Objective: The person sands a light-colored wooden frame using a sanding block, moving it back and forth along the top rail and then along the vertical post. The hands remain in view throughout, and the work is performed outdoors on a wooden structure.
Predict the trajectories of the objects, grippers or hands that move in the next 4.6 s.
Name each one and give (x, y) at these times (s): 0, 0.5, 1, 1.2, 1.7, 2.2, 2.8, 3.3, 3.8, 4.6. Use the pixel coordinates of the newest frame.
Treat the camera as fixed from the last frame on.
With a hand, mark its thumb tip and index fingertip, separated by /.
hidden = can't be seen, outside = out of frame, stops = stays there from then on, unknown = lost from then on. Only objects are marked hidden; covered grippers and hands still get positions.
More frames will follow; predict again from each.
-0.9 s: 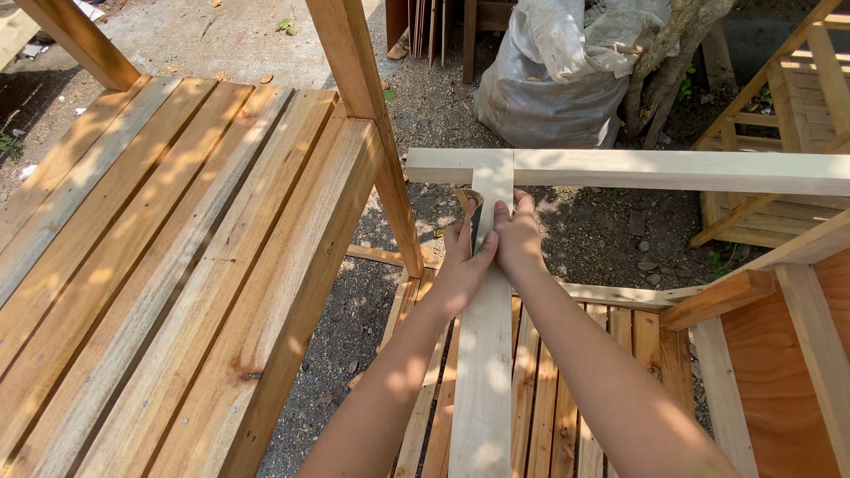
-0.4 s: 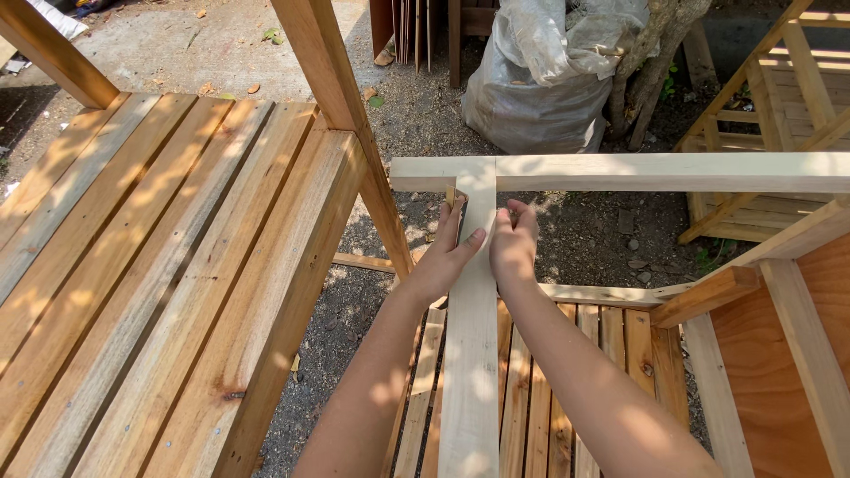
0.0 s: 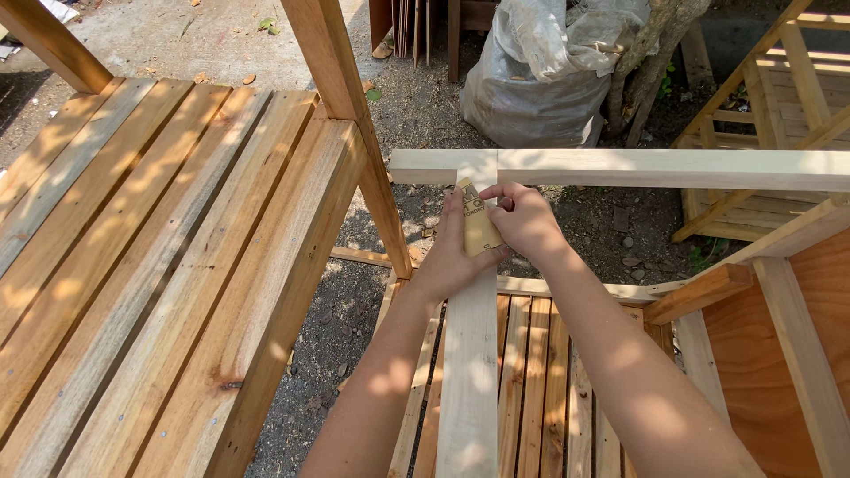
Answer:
folded black and tan sandpaper: (477, 223) (472, 220) (463, 230) (468, 205) (465, 220) (463, 242) (469, 211) (460, 252) (443, 299) (454, 244)
left hand: (506, 257)/(459, 188) (479, 239)/(465, 203) (472, 244)/(460, 215) (474, 212)/(461, 190) (470, 228)/(454, 202) (468, 251)/(453, 223) (475, 211)/(460, 191) (469, 249)/(452, 220) (449, 305)/(435, 269) (461, 247)/(450, 219)
right hand: (491, 208)/(486, 196) (500, 219)/(505, 209) (494, 221)/(502, 196) (492, 225)/(501, 203) (492, 222)/(504, 200) (496, 210)/(504, 191) (501, 199)/(508, 182) (489, 224)/(503, 199) (459, 247)/(487, 218) (476, 231)/(492, 206)

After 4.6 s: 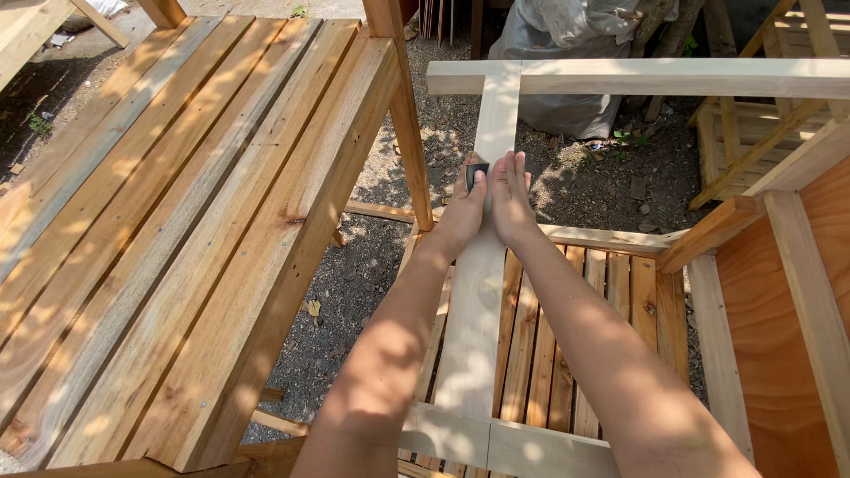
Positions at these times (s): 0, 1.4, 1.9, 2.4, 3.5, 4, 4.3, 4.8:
folded black and tan sandpaper: (475, 170) (489, 140) (501, 94) (456, 148) (456, 223) (433, 236) (448, 261) (434, 248)
left hand: (482, 167)/(472, 151) (496, 131)/(492, 118) (516, 78)/(510, 81) (467, 134)/(468, 141) (461, 224)/(454, 202) (441, 236)/(478, 268) (461, 272)/(451, 239) (435, 248)/(445, 243)
right hand: (496, 155)/(511, 143) (501, 178)/(516, 163) (499, 193)/(529, 163) (472, 198)/(494, 170) (483, 198)/(507, 168) (480, 198)/(502, 168) (477, 198)/(497, 168) (478, 198)/(495, 168)

